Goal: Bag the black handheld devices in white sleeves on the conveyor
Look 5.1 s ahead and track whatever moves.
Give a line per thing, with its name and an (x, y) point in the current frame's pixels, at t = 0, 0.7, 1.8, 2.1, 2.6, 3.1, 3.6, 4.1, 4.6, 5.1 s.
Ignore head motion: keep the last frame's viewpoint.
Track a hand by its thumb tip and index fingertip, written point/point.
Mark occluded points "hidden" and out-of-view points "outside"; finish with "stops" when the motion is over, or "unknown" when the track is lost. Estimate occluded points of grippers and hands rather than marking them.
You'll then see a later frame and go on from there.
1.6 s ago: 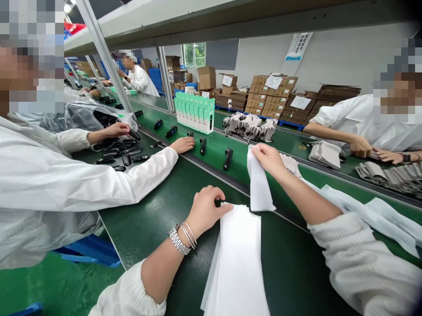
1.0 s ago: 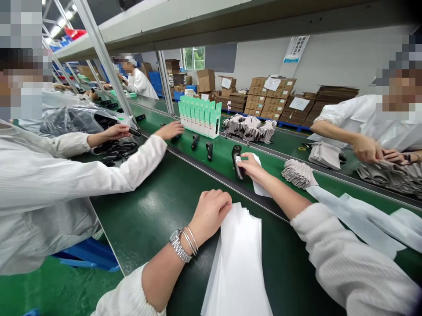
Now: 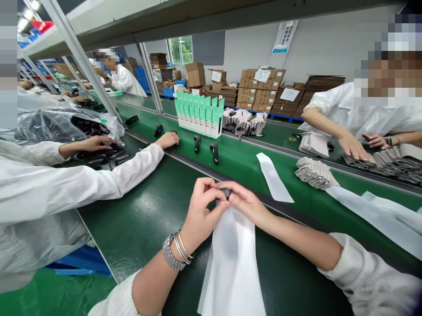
black handheld device: (214, 154) (226, 157) hidden hidden hidden hidden hidden hidden hidden hidden
black handheld device: (197, 144) (197, 144) (197, 144) (197, 144) (230, 154) (228, 187) hidden hidden hidden hidden
black handheld device: (195, 147) (195, 147) (195, 147) (195, 147) (195, 147) (195, 147) (195, 147) (221, 152) (222, 184) hidden
white sleeve: (232, 255) (346, 208) stops
white sleeve: hidden (234, 253) (230, 254) (254, 172) (280, 171) stops
white sleeve: hidden hidden hidden (239, 262) (235, 259) (236, 262) (259, 177) (341, 208) stops
white sleeve: hidden hidden hidden hidden hidden hidden (237, 263) (234, 255) (234, 259) (258, 172)
left hand: (227, 201)/(225, 204) (226, 201)/(225, 209) (218, 190)/(219, 196) (225, 204)/(221, 206) (222, 200)/(224, 204) (231, 206)/(230, 208) (224, 200)/(218, 201) (223, 202)/(224, 205) (229, 202)/(228, 205) (219, 194)/(220, 192)
right hand: (229, 195)/(223, 191) (229, 156)/(231, 150) (226, 191)/(229, 196) (242, 146)/(244, 148) (233, 157)/(236, 147) (234, 184)/(232, 168) (245, 151)/(246, 158) (225, 158)/(226, 149) (232, 189)/(233, 170) (252, 146)/(254, 153)

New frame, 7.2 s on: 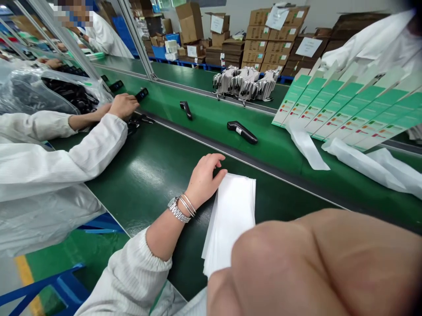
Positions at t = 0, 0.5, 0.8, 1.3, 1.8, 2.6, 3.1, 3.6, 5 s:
black handheld device: (242, 132) (242, 132) (242, 132) (242, 132) (248, 133) (257, 136) hidden hidden hidden
black handheld device: (186, 110) (186, 110) (186, 110) (186, 110) (186, 110) (186, 110) (186, 110) (237, 123) hidden
white sleeve: (234, 211) (234, 211) (234, 211) (234, 211) (234, 211) (236, 228) (232, 223) (362, 147) (362, 147)
white sleeve: hidden hidden hidden hidden hidden hidden hidden (233, 224) (261, 189)
left hand: (222, 171)/(224, 160) (222, 172)/(224, 161) (222, 174)/(224, 164) (221, 175)/(222, 166) (226, 182)/(218, 176) (230, 174)/(227, 177) (218, 159)/(218, 166) (224, 168)/(222, 176) (218, 158)/(217, 166)

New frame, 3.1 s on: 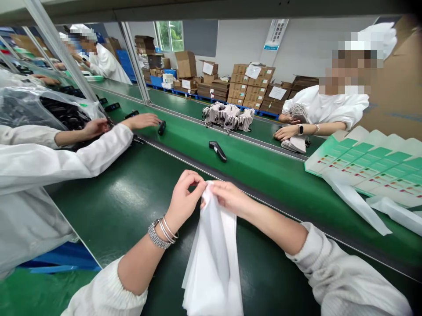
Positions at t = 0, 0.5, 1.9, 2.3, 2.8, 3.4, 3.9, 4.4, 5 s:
white sleeve: (214, 241) (312, 176) stops
white sleeve: hidden (215, 243) (238, 209) (365, 205) stops
left hand: (204, 182)/(204, 188) (209, 190)/(208, 197) (205, 181)/(203, 188) (207, 187)/(208, 192) (210, 189)/(208, 191) (206, 193)/(210, 195) stops
right hand: (211, 182)/(207, 189) (226, 154)/(229, 145) (219, 171)/(220, 178) (240, 154)/(236, 155) (224, 172)/(220, 175) (223, 176)/(220, 180) stops

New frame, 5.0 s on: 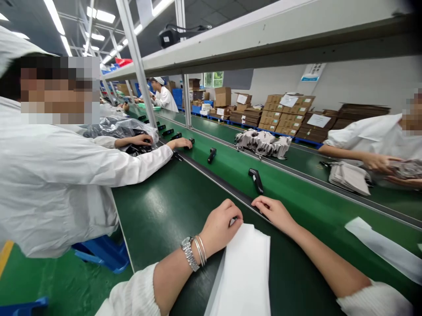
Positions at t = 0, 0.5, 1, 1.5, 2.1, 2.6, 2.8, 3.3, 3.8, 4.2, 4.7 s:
black handheld device: (256, 181) (268, 178) (284, 192) hidden hidden hidden hidden hidden hidden hidden hidden
black handheld device: (212, 155) (212, 155) (212, 155) (212, 155) (212, 155) (250, 174) (266, 190) hidden hidden hidden hidden
white sleeve: (245, 272) (248, 274) (252, 275) (252, 267) (306, 198) stops
white sleeve: hidden hidden hidden hidden (251, 263) (248, 263) (254, 270) (268, 263) (321, 204) (326, 213) (326, 213)
left hand: (239, 221)/(242, 223) (240, 219)/(236, 228) (245, 221)/(243, 224) (240, 208)/(239, 213) (239, 214)/(236, 222) (243, 219)/(240, 221) (245, 221)/(243, 223) (236, 203)/(235, 209) (235, 204)/(234, 211) (237, 207)/(237, 214) (236, 214)/(237, 218)
right hand: (259, 203)/(254, 207) (266, 184)/(268, 175) (258, 201)/(273, 174) (242, 224)/(237, 227) (251, 176)/(250, 166) (247, 177)/(253, 167) (256, 196)/(268, 172) (247, 210)/(241, 215) (277, 185)/(272, 181) (255, 203)/(252, 209) (253, 205)/(251, 210)

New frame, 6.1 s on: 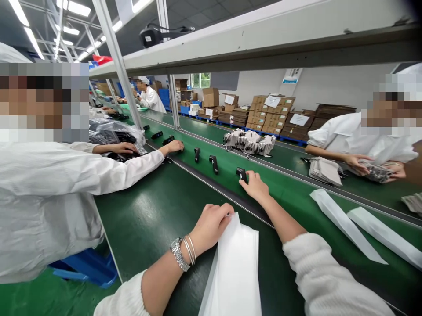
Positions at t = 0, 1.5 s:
black handheld device: (243, 176) (248, 222)
right hand: (241, 180)/(245, 175) (237, 202)/(227, 203)

